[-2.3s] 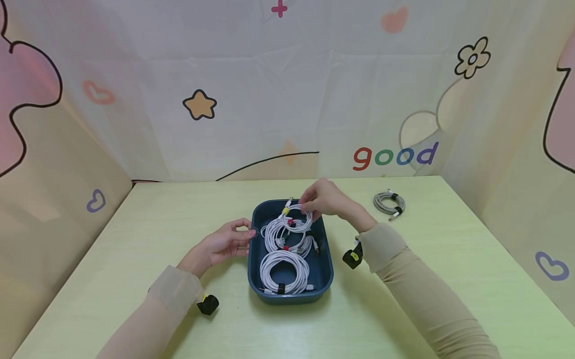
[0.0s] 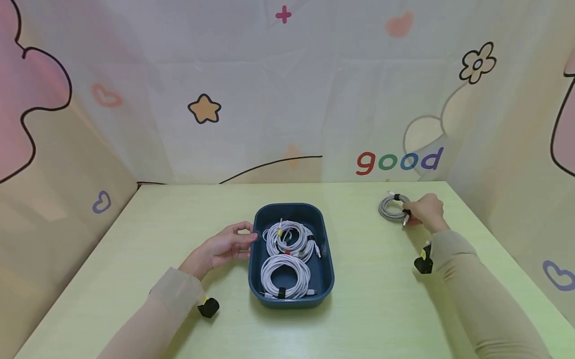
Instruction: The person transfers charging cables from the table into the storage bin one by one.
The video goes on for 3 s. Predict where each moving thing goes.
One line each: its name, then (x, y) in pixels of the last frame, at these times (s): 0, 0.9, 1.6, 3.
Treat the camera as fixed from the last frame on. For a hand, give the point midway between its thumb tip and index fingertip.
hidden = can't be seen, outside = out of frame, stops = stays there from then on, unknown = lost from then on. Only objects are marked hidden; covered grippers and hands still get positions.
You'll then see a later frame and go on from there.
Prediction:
coiled gray cable with black ties: (394, 207) (383, 203) (373, 199) (344, 201)
right hand: (402, 207) (391, 202) (382, 197) (354, 197)

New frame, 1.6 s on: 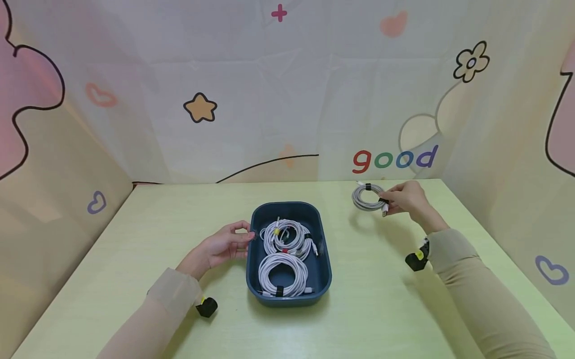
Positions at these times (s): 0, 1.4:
coiled gray cable with black ties: (369, 197) (341, 199)
right hand: (378, 195) (351, 195)

